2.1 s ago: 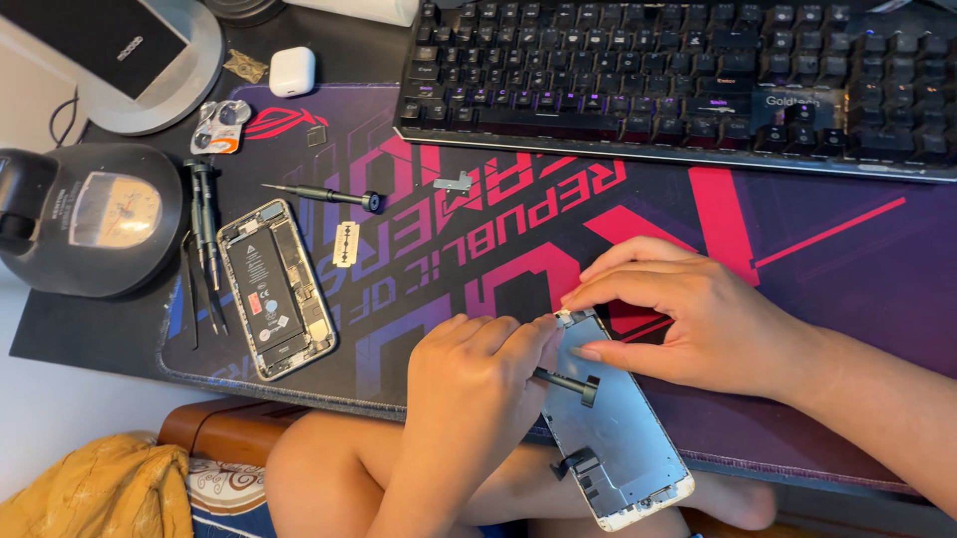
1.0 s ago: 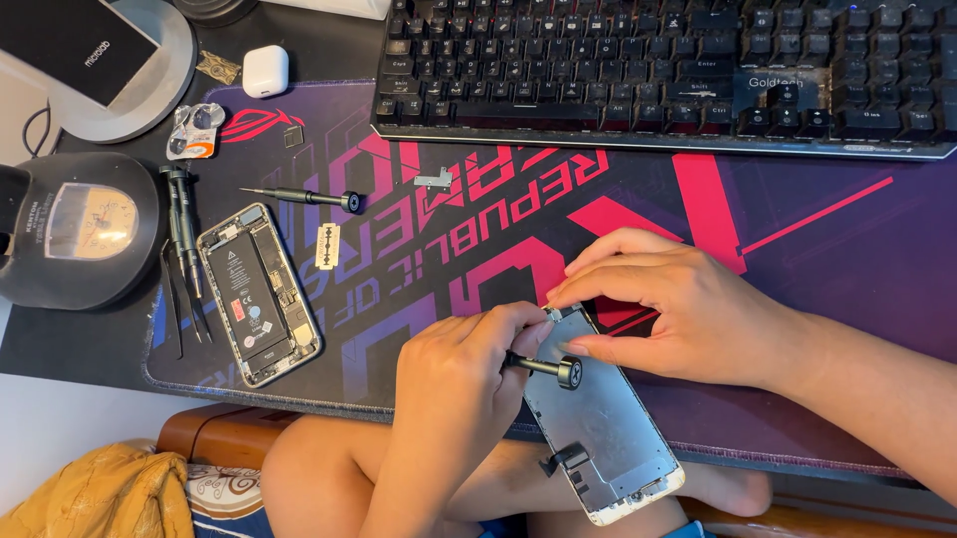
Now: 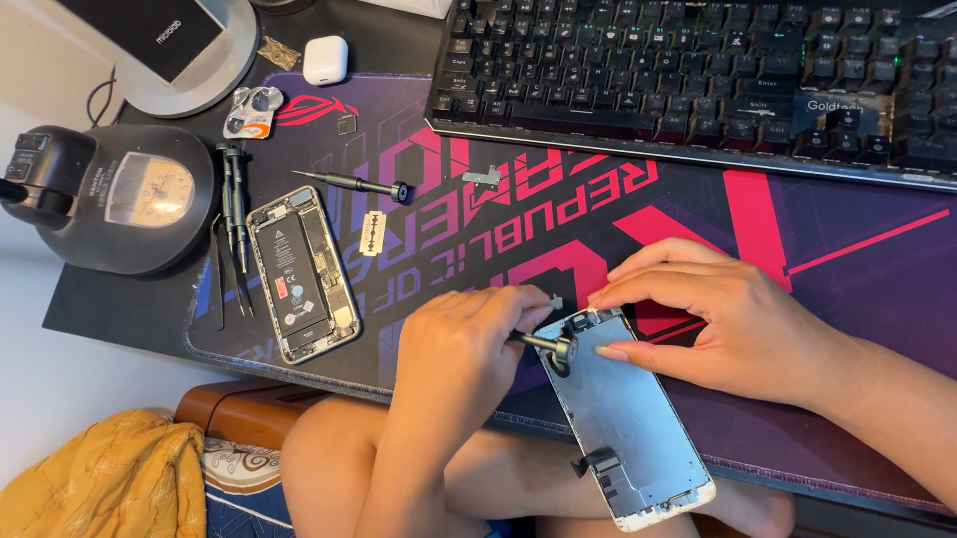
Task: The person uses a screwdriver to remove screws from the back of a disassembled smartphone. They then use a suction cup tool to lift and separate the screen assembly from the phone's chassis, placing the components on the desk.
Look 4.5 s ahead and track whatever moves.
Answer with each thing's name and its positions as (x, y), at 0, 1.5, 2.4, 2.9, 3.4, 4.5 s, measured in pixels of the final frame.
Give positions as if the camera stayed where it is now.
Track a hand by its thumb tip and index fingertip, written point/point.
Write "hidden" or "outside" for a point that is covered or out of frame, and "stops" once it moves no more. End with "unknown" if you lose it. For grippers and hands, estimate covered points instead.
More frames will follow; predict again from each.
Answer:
white phone screen assembly: (622, 421) (638, 424) (627, 418) (641, 428) (640, 430) (629, 417)
dark precision screwdriver with cross-marked cap: (535, 342) (620, 384) (446, 196) (603, 369) (610, 342) (427, 250)
small silver metal bracket: (555, 302) (471, 159) stops
left hand: (495, 338)/(534, 307) (566, 327)/(576, 341) (429, 211)/(449, 183) (589, 363)/(608, 346) (575, 343)/(586, 324) (428, 255)/(434, 236)
right hand: (609, 356)/(590, 306) (627, 361)/(599, 293) (619, 365)/(598, 294) (619, 367)/(596, 290) (625, 385)/(595, 284) (625, 376)/(593, 279)

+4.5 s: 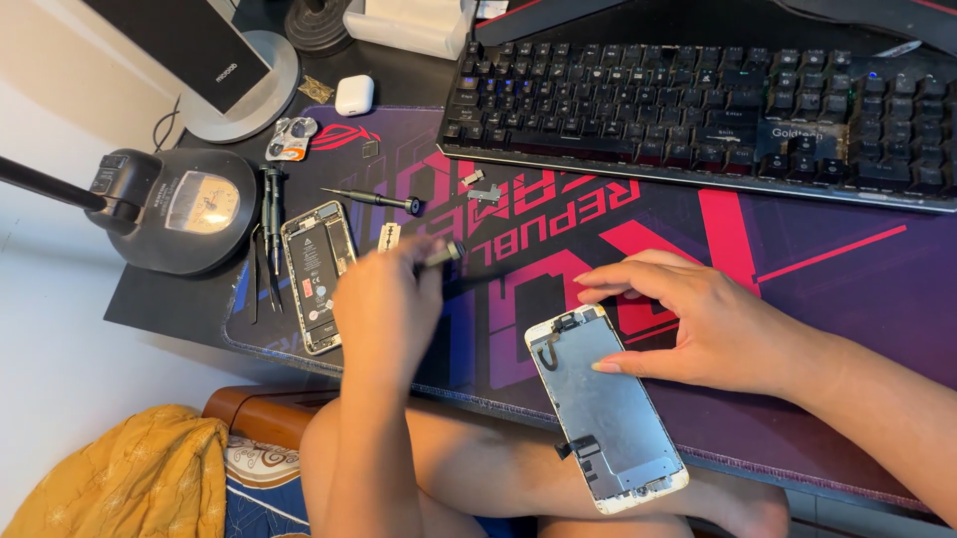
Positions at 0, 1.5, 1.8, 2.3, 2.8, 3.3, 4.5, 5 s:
white phone screen assembly: (606, 408) (612, 418) (614, 417) (614, 417) (619, 416) (613, 415) (581, 283) (548, 330)
dark precision screwdriver with cross-marked cap: (432, 260) (566, 389) (566, 386) (567, 383) (572, 378) (577, 374) (508, 411) (497, 450)
small black earpiece speaker: (565, 321) (565, 321) (565, 321) (569, 324) (533, 260) (505, 209) stops
left hand: (433, 264)/(439, 248) (551, 365)/(553, 348) (564, 359)/(559, 343) (564, 358)/(559, 341) (565, 358)/(562, 342) (569, 346)/(549, 358) (541, 319)/(520, 299) (539, 348)/(531, 350)
right hand: (604, 372)/(575, 284) (584, 357)/(556, 311) (594, 334)/(570, 306) (596, 336)/(557, 300) (624, 306)/(607, 265) (521, 204)/(518, 180) (595, 300)/(604, 277) (564, 345)/(560, 318)

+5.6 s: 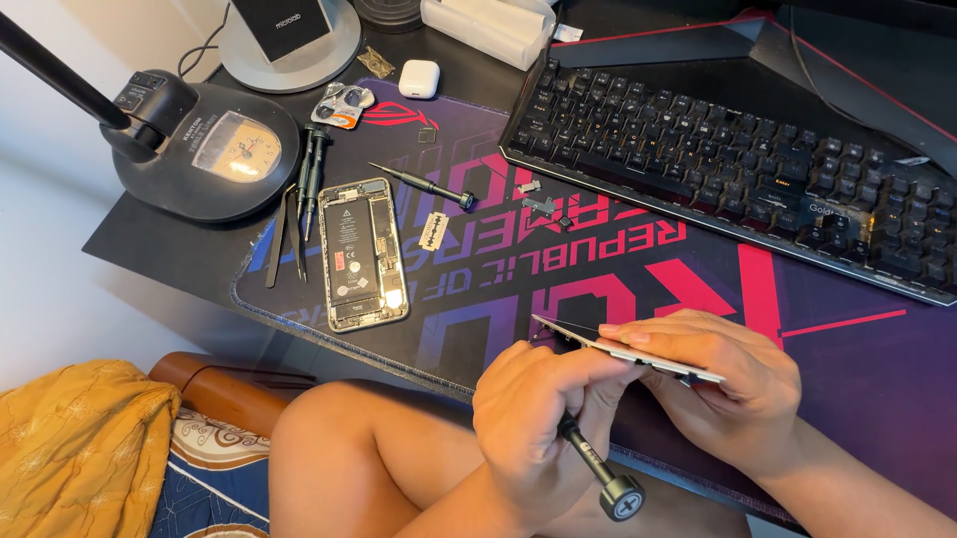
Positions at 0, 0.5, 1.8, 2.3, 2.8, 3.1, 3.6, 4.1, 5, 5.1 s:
white phone screen assembly: (628, 348) (628, 350) (691, 279) (659, 340) (646, 367) (647, 374) (634, 366) (628, 344) stops
dark precision screwdriver with cross-marked cap: (589, 456) (595, 462) (471, 285) (515, 159) (522, 230) (618, 381) (567, 347) (544, 314) (507, 263) (460, 259)
left hand: (623, 360)/(623, 360) (620, 372)/(627, 372) (493, 231)/(493, 237) (520, 187)/(514, 186) (524, 246)/(535, 248) (595, 367)/(619, 355) (591, 365)/(572, 306) (626, 399)/(652, 401) (507, 283)/(494, 276) (461, 273)/(451, 277)
right hand: (628, 363)/(635, 339) (630, 365)/(635, 340) (698, 260)/(708, 253) (652, 305)/(667, 308) (630, 318)/(719, 335) (638, 337)/(666, 317) (629, 385)/(601, 283) (629, 351)/(620, 259) (632, 338)/(623, 259) (635, 336)/(624, 258)

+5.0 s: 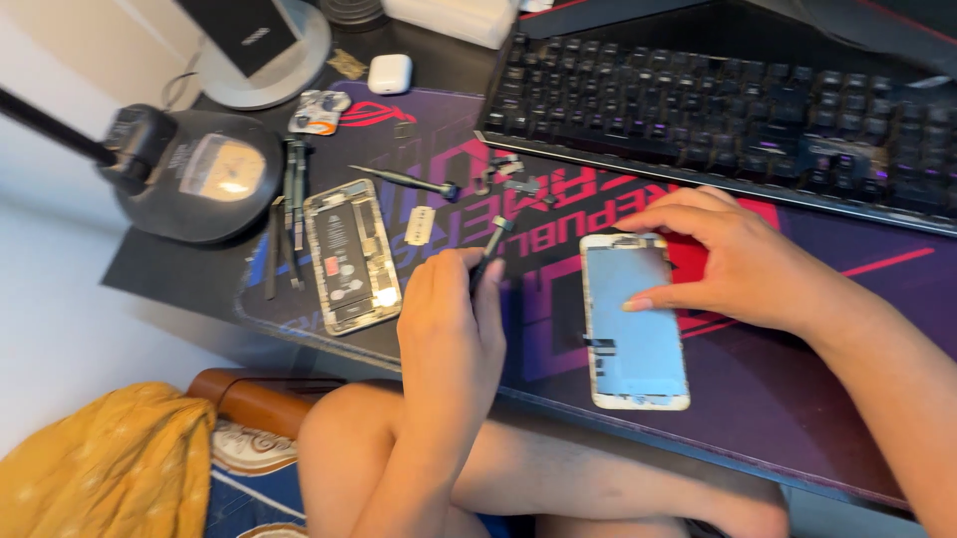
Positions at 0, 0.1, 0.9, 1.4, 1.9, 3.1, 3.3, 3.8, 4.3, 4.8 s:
dark precision screwdriver with cross-marked cap: (489, 250) (446, 251) (423, 269) (408, 280) stops
dark precision screwdriver: (299, 191) (299, 191) (299, 191) (354, 196) (435, 204) hidden hidden hidden (379, 217) (379, 217)
dark precision screwdriver: (289, 190) (289, 190) (289, 190) (289, 190) (289, 190) hidden hidden hidden (548, 360) (613, 387)
left hand: (495, 270)/(482, 264) (451, 265)/(443, 269) (371, 221)/(348, 206) (324, 174)/(299, 173) (395, 203)/(430, 207) (293, 165)/(297, 155) (305, 174)/(300, 154) (320, 132)/(338, 110) (554, 330)/(576, 351) (633, 401)/(625, 377)
right hand: (635, 310)/(619, 230) (638, 308)/(620, 229) (641, 304)/(624, 231) (641, 302)/(626, 224) (643, 329)/(617, 232) stops

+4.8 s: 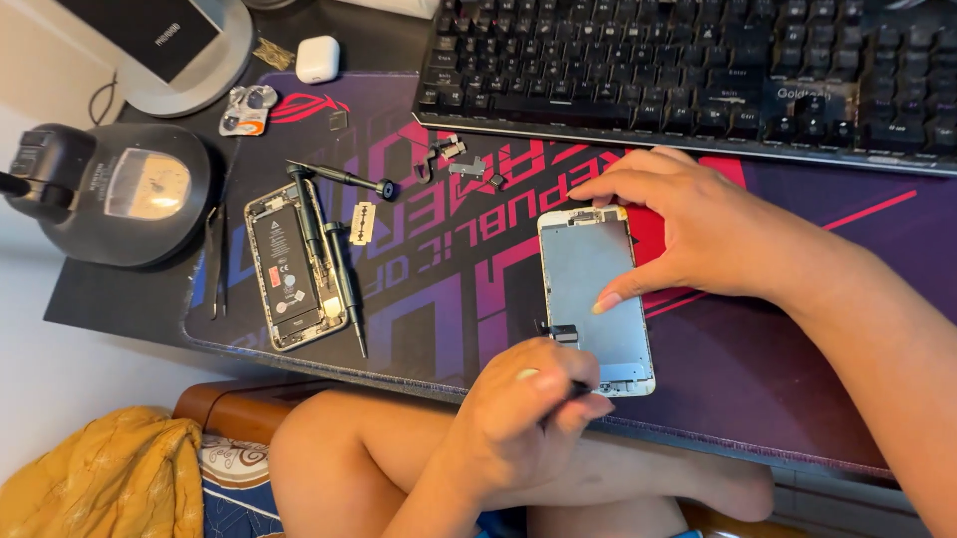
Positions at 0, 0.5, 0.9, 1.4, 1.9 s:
dark precision screwdriver: (559, 386) (551, 383) (629, 418) (614, 405) (609, 396)
left hand: (588, 395)/(558, 380) (598, 382)/(582, 381) (620, 452)/(690, 421) (638, 395)/(670, 407) (614, 408)/(651, 387)

